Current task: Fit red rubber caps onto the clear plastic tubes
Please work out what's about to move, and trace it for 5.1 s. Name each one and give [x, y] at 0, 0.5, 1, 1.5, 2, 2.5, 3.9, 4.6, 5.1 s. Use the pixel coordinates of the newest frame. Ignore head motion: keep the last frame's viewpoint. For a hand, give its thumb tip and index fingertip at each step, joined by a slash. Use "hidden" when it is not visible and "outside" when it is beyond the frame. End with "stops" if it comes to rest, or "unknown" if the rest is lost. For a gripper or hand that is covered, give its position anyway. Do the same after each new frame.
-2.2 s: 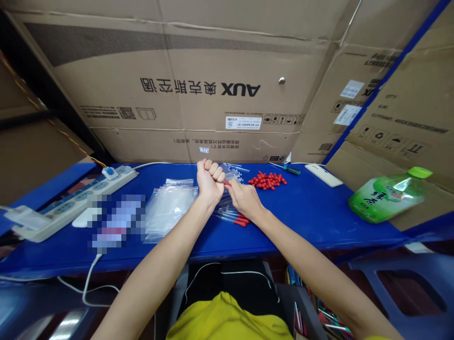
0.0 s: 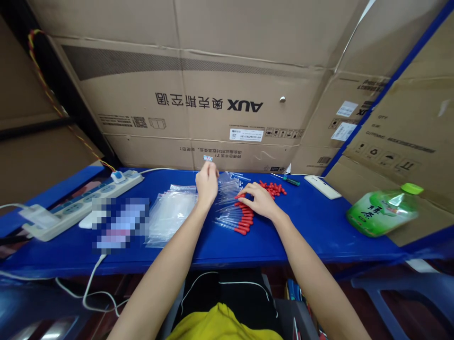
clear plastic tube: hidden hidden hidden hidden [238, 183] [239, 176] [225, 187] stops
left hand: [214, 164]/[216, 173] [232, 200]/[235, 200] [234, 201]/[235, 201] [233, 197]/[233, 197] [239, 181]/[236, 184] [226, 169]/[228, 177] [206, 168]/[205, 182] [207, 169]/[206, 183] [209, 169]/[208, 183]
right hand: [239, 199]/[238, 198] [247, 193]/[245, 195] [244, 198]/[243, 199] [246, 191]/[246, 192] [247, 185]/[245, 185] [250, 180]/[251, 182] [231, 191]/[232, 192] [229, 193]/[226, 190] [229, 192]/[230, 191]

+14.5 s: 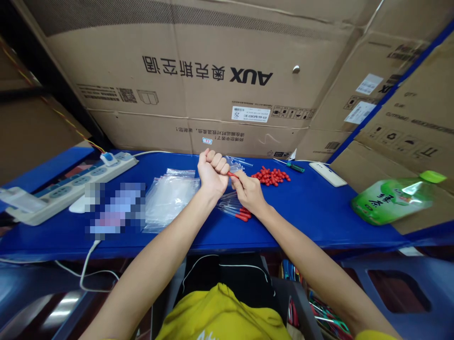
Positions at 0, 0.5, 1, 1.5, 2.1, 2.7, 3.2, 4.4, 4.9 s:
red rubber cap: [233, 175] [232, 174] [234, 175] [234, 175] [235, 176] [235, 176] [235, 181] [243, 181] [241, 188]
clear plastic tube: [227, 172] [227, 172] [228, 172] [228, 172] [230, 174] [227, 174] [229, 179] [231, 185] [228, 193]
left hand: [210, 148]/[207, 165] [208, 150]/[206, 166] [209, 149]/[207, 167] [210, 151]/[208, 168] [213, 154]/[210, 169] [211, 153]/[210, 169] [216, 156]/[213, 170] [233, 182]/[234, 184] [233, 187]/[234, 187]
right hand: [232, 179]/[231, 184] [232, 178]/[231, 182] [235, 177]/[234, 185] [234, 177]/[233, 184] [234, 179]/[234, 186] [234, 180]/[234, 181] [234, 182]/[238, 189] [246, 185]/[240, 181] [252, 177]/[247, 180]

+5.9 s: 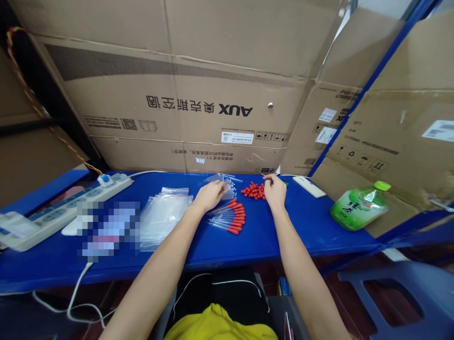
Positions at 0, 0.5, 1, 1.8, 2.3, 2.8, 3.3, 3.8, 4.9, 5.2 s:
red rubber cap: hidden hidden hidden hidden hidden hidden [253, 179] [239, 182] stops
left hand: [225, 191]/[225, 192] [228, 184]/[228, 186] [227, 185]/[227, 189] [230, 184]/[230, 187] [230, 184]/[230, 187] [230, 185]/[230, 188] [233, 185]/[232, 186] [232, 183]/[232, 189] [233, 187]/[234, 190] [233, 187]/[234, 186]
right hand: [269, 181]/[263, 180] [271, 187]/[271, 181] [274, 193]/[272, 189] [270, 187]/[269, 184] [274, 177]/[269, 181] [261, 180]/[257, 184] [253, 179]/[252, 179] [239, 185]/[240, 185] [237, 187]/[238, 187] [236, 189]/[237, 184]

